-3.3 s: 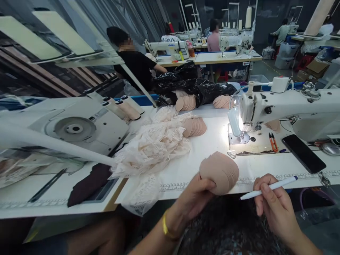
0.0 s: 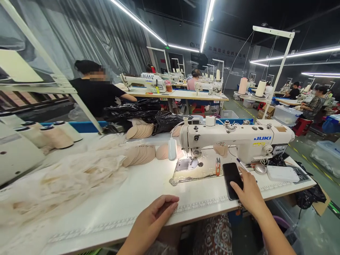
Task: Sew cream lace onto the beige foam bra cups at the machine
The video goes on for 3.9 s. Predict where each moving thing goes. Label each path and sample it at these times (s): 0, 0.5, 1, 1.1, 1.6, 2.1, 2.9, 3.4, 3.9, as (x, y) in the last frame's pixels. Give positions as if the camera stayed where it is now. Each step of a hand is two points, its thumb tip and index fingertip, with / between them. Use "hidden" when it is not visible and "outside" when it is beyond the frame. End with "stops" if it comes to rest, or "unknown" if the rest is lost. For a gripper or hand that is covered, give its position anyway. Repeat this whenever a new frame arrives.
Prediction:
left hand: (177, 203)/(176, 203) (181, 201)/(182, 203) stops
right hand: (234, 181)/(237, 168) (239, 184)/(235, 185) (241, 188)/(236, 183) (241, 190)/(235, 185) (240, 190)/(236, 188) (241, 188)/(237, 186) (242, 188)/(237, 185) (241, 198)/(237, 204) (243, 192)/(236, 194)

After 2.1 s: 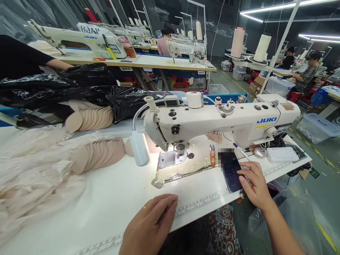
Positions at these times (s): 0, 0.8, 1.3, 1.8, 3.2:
right hand: (241, 177)/(236, 175) (242, 177)/(236, 173) (242, 188)/(238, 194) (244, 181)/(236, 183) (234, 166)/(232, 159)

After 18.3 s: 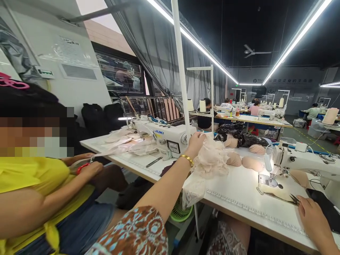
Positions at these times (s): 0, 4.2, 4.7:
bundle of cream lace: (207, 163) (243, 111) (265, 172)
left hand: (207, 132)/(205, 131) outside (245, 117)/(239, 122)

